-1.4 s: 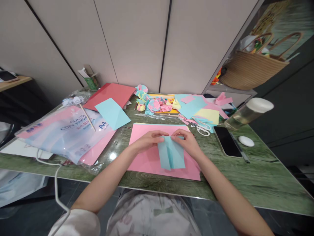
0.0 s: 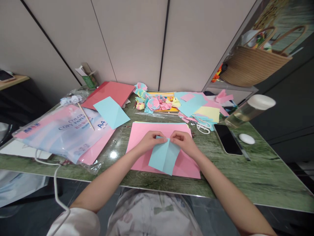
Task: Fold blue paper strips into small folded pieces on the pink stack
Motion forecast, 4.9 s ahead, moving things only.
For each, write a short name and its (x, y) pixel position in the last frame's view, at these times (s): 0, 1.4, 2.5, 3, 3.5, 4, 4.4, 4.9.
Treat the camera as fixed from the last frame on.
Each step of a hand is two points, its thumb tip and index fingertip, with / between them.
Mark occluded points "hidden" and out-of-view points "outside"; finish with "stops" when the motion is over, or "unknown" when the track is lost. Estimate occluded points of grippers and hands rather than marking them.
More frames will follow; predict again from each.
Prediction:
light blue paper piece: (165, 157) (170, 136) (169, 137) (168, 137) (167, 141) (168, 141) (168, 138) (168, 137)
left hand: (167, 140)/(166, 142) (166, 138)/(165, 126) (166, 138)/(164, 126) (165, 138)/(164, 126) (163, 141)/(166, 131) (164, 140)/(166, 130) (165, 140)/(166, 129) (165, 139)/(166, 127)
right hand: (171, 140)/(172, 142) (176, 131)/(174, 132) (174, 131)/(172, 133) (174, 131)/(172, 133) (172, 134)/(169, 133) (173, 134)/(170, 132) stops

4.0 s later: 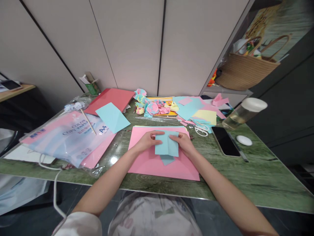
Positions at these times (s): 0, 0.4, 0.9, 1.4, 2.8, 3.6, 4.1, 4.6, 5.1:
light blue paper piece: (167, 144) (167, 141) (167, 140) (166, 139) (158, 130) (156, 126) (164, 132) (172, 142) (172, 149)
light blue folded paper strip: hidden hidden hidden hidden (170, 130) (174, 126) (163, 148) stops
left hand: (163, 143)/(165, 133) (163, 142)/(165, 132) (164, 142)/(164, 130) (162, 141)/(163, 129) (160, 137)/(158, 125) (160, 137)/(157, 125) (165, 144)/(163, 124) (167, 142)/(163, 128) (166, 139)/(168, 137)
right hand: (171, 136)/(169, 135) (172, 136)/(169, 134) (172, 135)/(170, 133) (173, 134)/(170, 134) (173, 134)/(171, 135) (173, 134)/(173, 134) (176, 132)/(176, 138) (171, 138)/(179, 141) (168, 144)/(179, 144)

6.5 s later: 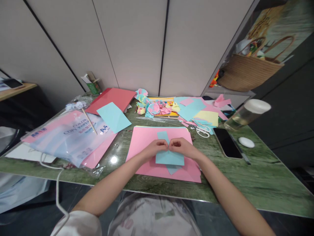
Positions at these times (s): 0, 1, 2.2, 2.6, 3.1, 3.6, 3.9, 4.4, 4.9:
light blue paper piece: (170, 158) (173, 158) (169, 143) (170, 153) (171, 151) (168, 156) (168, 159) (168, 160) (170, 162)
left hand: (167, 149)/(167, 150) (169, 149)/(169, 150) (167, 144)/(168, 141) (167, 141)/(170, 137) (167, 140)/(165, 143) (167, 143)/(168, 142) (168, 143)/(168, 144) (168, 144)/(168, 146) (169, 145)/(169, 148)
right hand: (170, 149)/(171, 151) (172, 150)/(172, 151) (169, 147)/(165, 140) (171, 141)/(171, 140) (174, 136)/(174, 139) (170, 141)/(170, 140) (170, 143)/(171, 145) stops

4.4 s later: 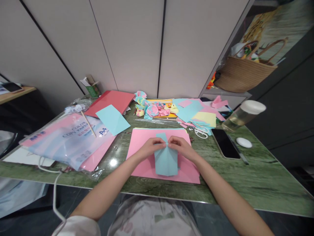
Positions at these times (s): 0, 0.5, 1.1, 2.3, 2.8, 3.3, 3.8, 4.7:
light blue paper piece: (166, 161) (168, 164) (168, 161) (160, 147) (165, 141) (169, 138) (169, 134) (172, 131)
left hand: (167, 145)/(167, 147) (167, 147)/(167, 149) (167, 145)/(167, 145) (158, 136)/(157, 130) (163, 141)/(163, 132) (160, 138)/(159, 129) (162, 140)/(162, 133) (160, 139)/(159, 128)
right hand: (169, 145)/(170, 146) (168, 146)/(170, 148) (169, 144)/(171, 146) (170, 142)/(171, 145) (175, 134)/(173, 136) (177, 134)/(177, 139) (174, 136)/(176, 141) (177, 134)/(179, 139)

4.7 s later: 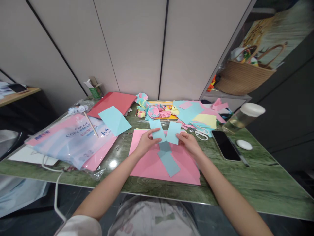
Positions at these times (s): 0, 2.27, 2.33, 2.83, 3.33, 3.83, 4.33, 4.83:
light blue paper piece: (173, 132) (165, 139) (163, 139) (177, 155) (180, 153) (183, 154) (182, 146) (190, 146)
light blue paper strip: (158, 130) hidden hidden (169, 136) (156, 138) (135, 138) (134, 138) (140, 143)
light blue folded paper strip: (165, 149) (165, 149) (165, 149) (165, 149) (155, 132) (133, 130) (132, 131) (137, 134)
light blue paper strip: (171, 166) (171, 166) (171, 166) (165, 160) (160, 155) (138, 150) (137, 151) (144, 153)
stack of pink paper sheets: (163, 156) (163, 156) (163, 156) (163, 156) (163, 156) (164, 155) (164, 151) (170, 152)
left hand: (161, 140)/(160, 129) (163, 144)/(165, 133) (162, 142)/(164, 132) (176, 158)/(182, 146) (160, 159)/(167, 149) (137, 153)/(138, 141) (139, 157)/(141, 151) (147, 164)/(151, 156)
right hand: (178, 135)/(180, 140) (230, 147)/(236, 149) (233, 143)/(238, 147) (183, 152)/(184, 155) (188, 149)/(188, 152) (192, 151)/(190, 152) (190, 142)/(188, 140) (198, 143)/(197, 145)

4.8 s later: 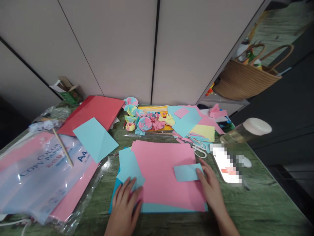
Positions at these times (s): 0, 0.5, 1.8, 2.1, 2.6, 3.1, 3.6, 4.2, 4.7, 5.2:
light blue paper piece: (188, 172) (168, 179) (164, 177) (163, 177) (164, 178) (164, 179) (164, 179) (164, 180) (163, 179) (166, 179)
light blue paper strip: (133, 182) (124, 178) stops
left hand: (138, 202)/(143, 190) (163, 201)/(169, 192) (168, 205)/(166, 182) (168, 204)/(166, 181) (169, 205)/(165, 182) (169, 206)/(165, 183) (170, 205)/(165, 182) (171, 206)/(165, 183) stops
right hand: (198, 171)/(196, 171) (178, 175)/(179, 166) (171, 175)/(171, 175) (171, 174)/(171, 176) (171, 175)/(172, 176) (171, 175)/(172, 176) (171, 175)/(172, 176) (171, 175)/(172, 176) (171, 175)/(172, 176) (176, 175)/(179, 179)

